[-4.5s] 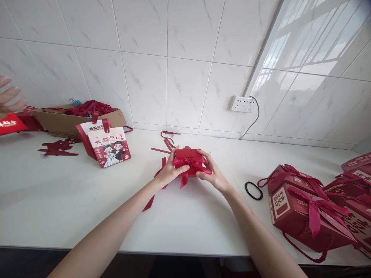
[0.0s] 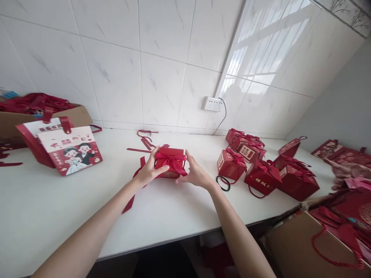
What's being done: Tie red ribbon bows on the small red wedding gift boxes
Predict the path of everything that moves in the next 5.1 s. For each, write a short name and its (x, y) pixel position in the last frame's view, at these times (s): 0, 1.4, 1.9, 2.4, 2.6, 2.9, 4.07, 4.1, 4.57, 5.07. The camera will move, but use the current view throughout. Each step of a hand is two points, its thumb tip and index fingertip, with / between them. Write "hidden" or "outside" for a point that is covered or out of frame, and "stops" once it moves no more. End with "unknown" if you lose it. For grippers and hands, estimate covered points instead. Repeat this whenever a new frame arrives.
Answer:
small red gift box with ribbon bow: (170, 162) (174, 164) (174, 164) (175, 165) (177, 165) (196, 174) outside outside hidden hidden
black elastic hair tie: (223, 183) (193, 155) stops
left hand: (170, 165)/(161, 146) (173, 167)/(165, 146) (173, 167)/(163, 147) (173, 181)/(164, 149) (171, 185)/(165, 147) (162, 171)/(163, 150) (162, 170)/(164, 167) (162, 171)/(164, 167) (161, 175)/(165, 171) (99, 146)/(99, 139)
right hand: (179, 178)/(186, 151) (190, 157)/(192, 156) (185, 165)/(183, 151) (178, 179)/(185, 148) (179, 179)/(187, 148) (196, 190)/(215, 158) (368, 227)/outside (368, 227)/outside unknown

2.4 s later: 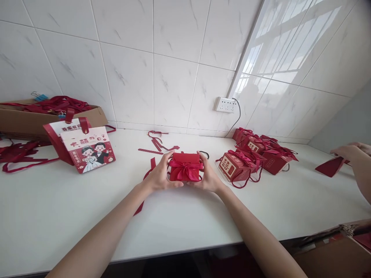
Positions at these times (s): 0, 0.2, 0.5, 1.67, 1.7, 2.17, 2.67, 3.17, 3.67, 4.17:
small red gift box with ribbon bow: (185, 168) (187, 168) (209, 180) outside outside hidden hidden hidden hidden hidden
gift box with cartoon wedding couple and red strap: (88, 148) (88, 148) (88, 148) (88, 148) (88, 148) (88, 148) (88, 148) (90, 148) (175, 165) (177, 181)
left hand: (183, 184)/(175, 150) (181, 188)/(175, 148) (171, 173)/(173, 151) (172, 172)/(174, 168) (172, 172)/(174, 169) (171, 177)/(174, 173) (112, 145)/(112, 139) (85, 153)/(75, 156) (164, 151)/(162, 158) (167, 154)/(167, 163)
right hand: (188, 183)/(197, 150) (190, 182)/(199, 150) (209, 197)/(231, 163) outside outside unknown

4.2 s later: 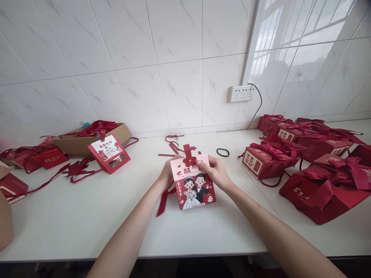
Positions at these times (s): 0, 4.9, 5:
left hand: (181, 156)/(183, 164) (174, 147)/(172, 131) (183, 152)/(182, 143)

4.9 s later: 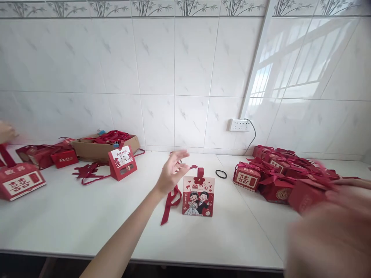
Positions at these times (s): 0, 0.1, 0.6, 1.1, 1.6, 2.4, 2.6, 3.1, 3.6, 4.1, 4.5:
left hand: (190, 165)/(188, 152) (193, 170)/(191, 161) (200, 182)/(198, 185) (200, 182)/(198, 187) (199, 182)/(197, 186) (199, 183)/(195, 176) (202, 184)/(198, 182) (201, 183)/(199, 191) (201, 183)/(197, 192) (201, 183)/(196, 192) (201, 183)/(194, 192)

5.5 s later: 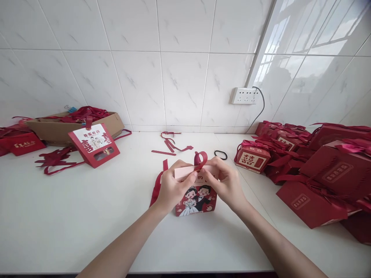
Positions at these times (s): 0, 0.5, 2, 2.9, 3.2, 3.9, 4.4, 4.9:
left hand: (197, 172)/(196, 173) (196, 172)/(194, 174) (198, 174)/(187, 179) stops
right hand: (203, 169)/(200, 171) (202, 169)/(200, 171) (199, 169)/(210, 176) (203, 171)/(206, 175) (204, 169)/(201, 172) (195, 162)/(199, 164) (200, 158)/(201, 165) (199, 165)/(199, 163)

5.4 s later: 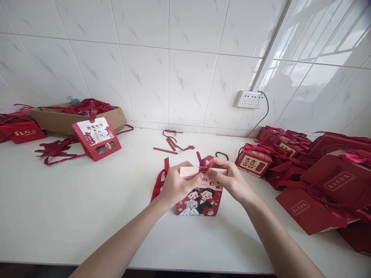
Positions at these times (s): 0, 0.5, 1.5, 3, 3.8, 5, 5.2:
left hand: (205, 176)/(192, 181) (209, 171)/(200, 163) (205, 162)/(198, 169) (201, 172)/(199, 170) (201, 172)/(199, 172) (202, 169)/(196, 179) (201, 169)/(197, 173)

